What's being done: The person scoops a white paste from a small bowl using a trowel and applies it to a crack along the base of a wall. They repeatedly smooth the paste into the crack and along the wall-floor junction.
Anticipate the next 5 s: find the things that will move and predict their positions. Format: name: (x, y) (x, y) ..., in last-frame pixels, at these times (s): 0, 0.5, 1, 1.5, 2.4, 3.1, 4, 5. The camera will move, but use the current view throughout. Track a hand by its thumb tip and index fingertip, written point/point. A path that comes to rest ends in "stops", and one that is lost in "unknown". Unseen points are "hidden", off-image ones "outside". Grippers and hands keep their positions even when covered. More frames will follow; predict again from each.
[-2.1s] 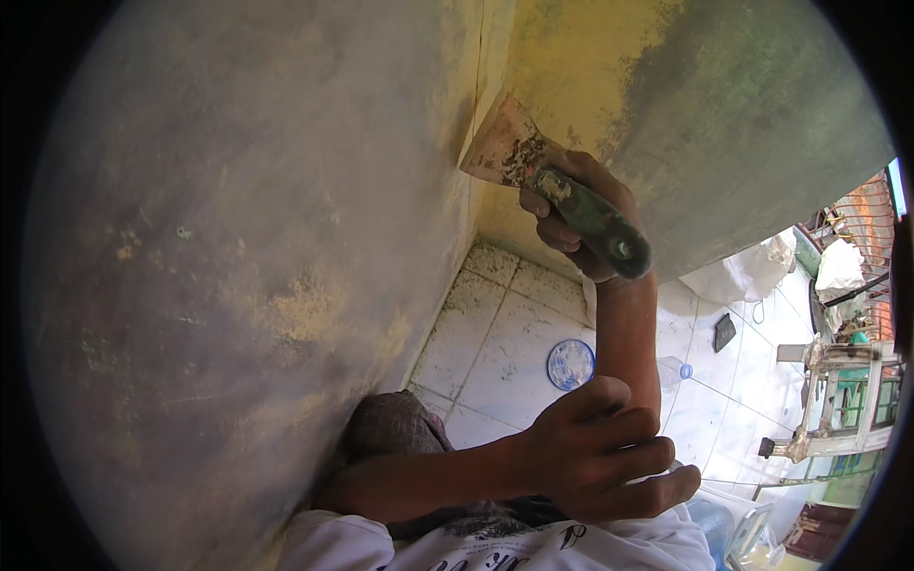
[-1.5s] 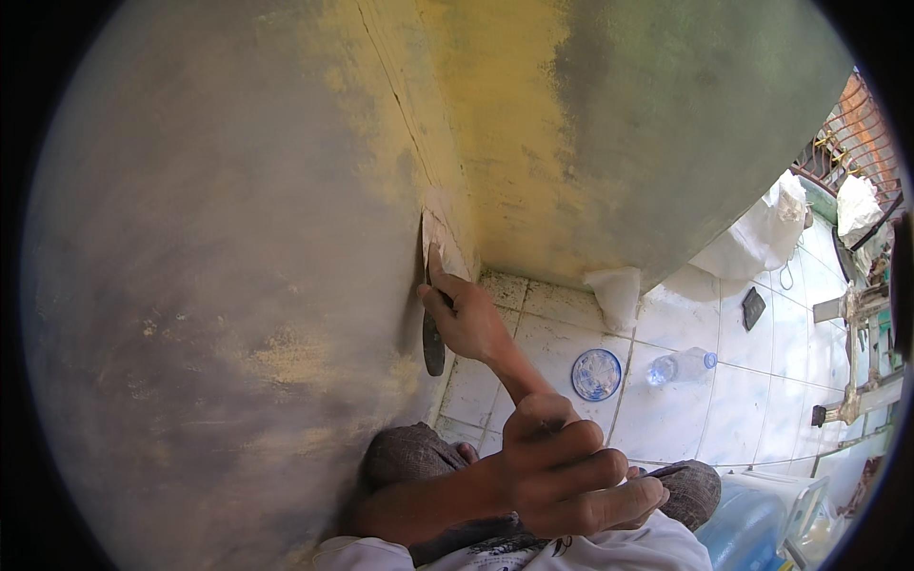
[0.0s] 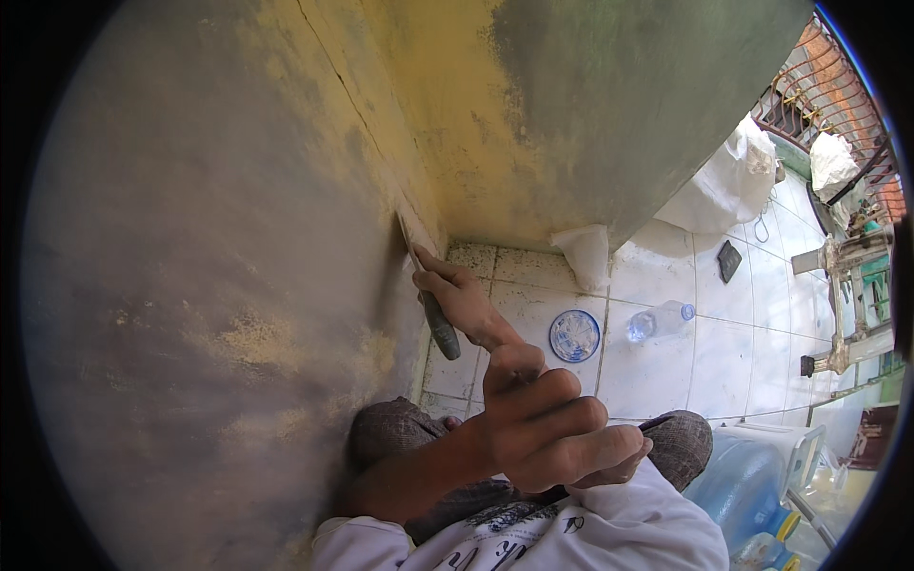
putty knife with green handle: (426, 285) (442, 142) (448, 197) (394, 222) (410, 152) (413, 276) (451, 154) (685, 204)
left hand: (633, 433)/(628, 430) (647, 469)/(661, 463) (649, 475)/(643, 478) (642, 462)/(649, 459) (643, 467)/(667, 446) (648, 431)/(657, 419) (656, 461)/(661, 456) (595, 385)/(583, 368)
right hand: (412, 265)/(410, 240) (437, 117)/(443, 139) (447, 199)/(450, 136) (391, 238)/(393, 190) (424, 185)/(392, 144) (412, 277)/(411, 236) (448, 126)/(453, 150) (670, 226)/(690, 198)

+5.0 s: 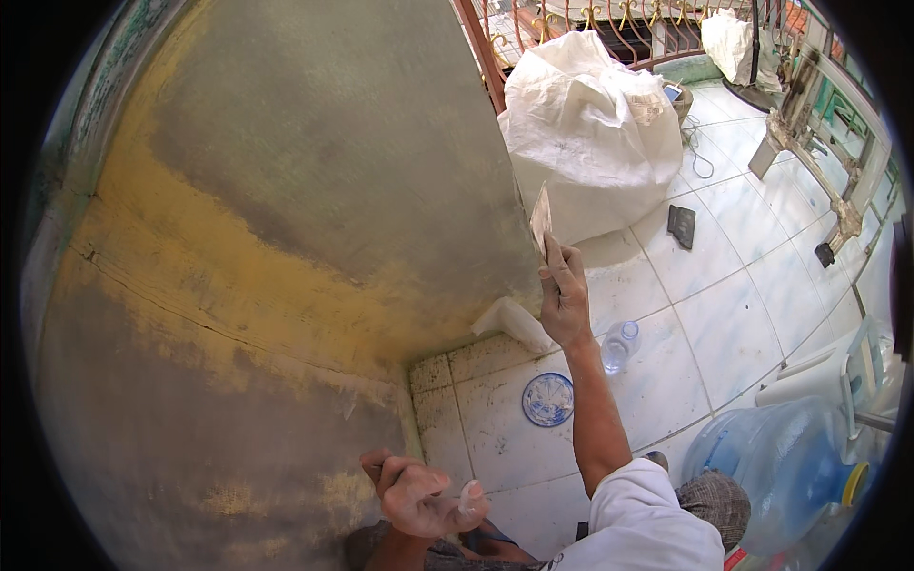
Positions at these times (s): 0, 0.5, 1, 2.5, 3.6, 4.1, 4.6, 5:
putty knife with green handle: (546, 240) (519, 242) (555, 274) (537, 269) (547, 300) (568, 302) (586, 258) (582, 242)
left hand: (477, 483)/(432, 481) (471, 451)/(430, 443) (464, 457)/(427, 452) (470, 434)/(449, 426) (477, 436)/(456, 428) (503, 430)/(479, 424) (522, 419)/(494, 407) (505, 412)/(472, 400)
right hand: (546, 270)/(544, 231) (519, 273)/(517, 228) (570, 281)/(554, 256) (535, 289)/(534, 260) (534, 316)/(557, 289) (582, 282)/(565, 292) (595, 233)/(572, 244) (594, 217)/(577, 236)

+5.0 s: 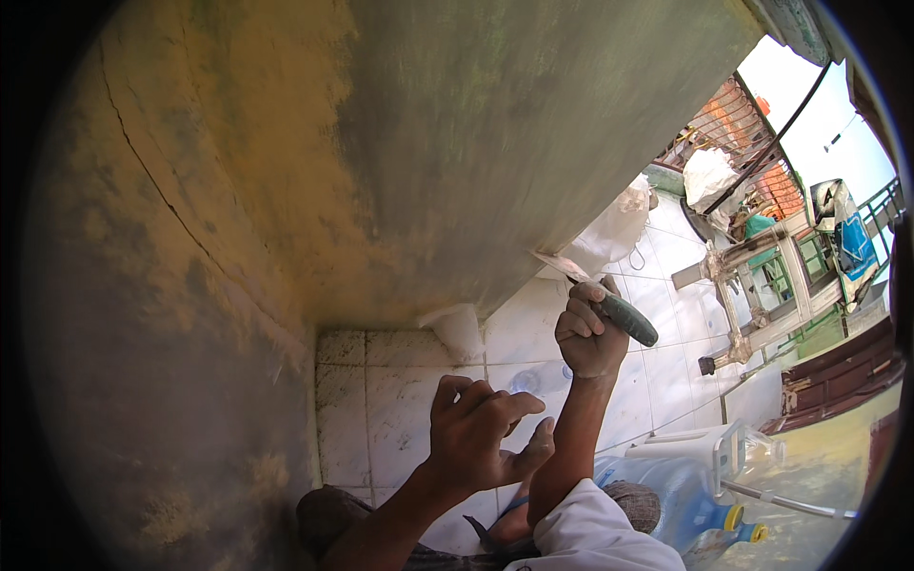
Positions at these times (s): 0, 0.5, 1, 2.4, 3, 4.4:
putty knife with green handle: (597, 294) (613, 281) (492, 318) (257, 372) (247, 375) (258, 376)
left hand: (540, 420)/(537, 407) (529, 423)/(520, 412) (549, 487)/(545, 486) (527, 536)/(519, 543) (526, 536)/(526, 534) (522, 534)/(514, 535)
right hand: (611, 279)/(601, 289) (632, 267)/(622, 278) (505, 336)/(474, 291) (247, 351)/(248, 313) (224, 352)/(230, 332) (247, 379)/(232, 317)

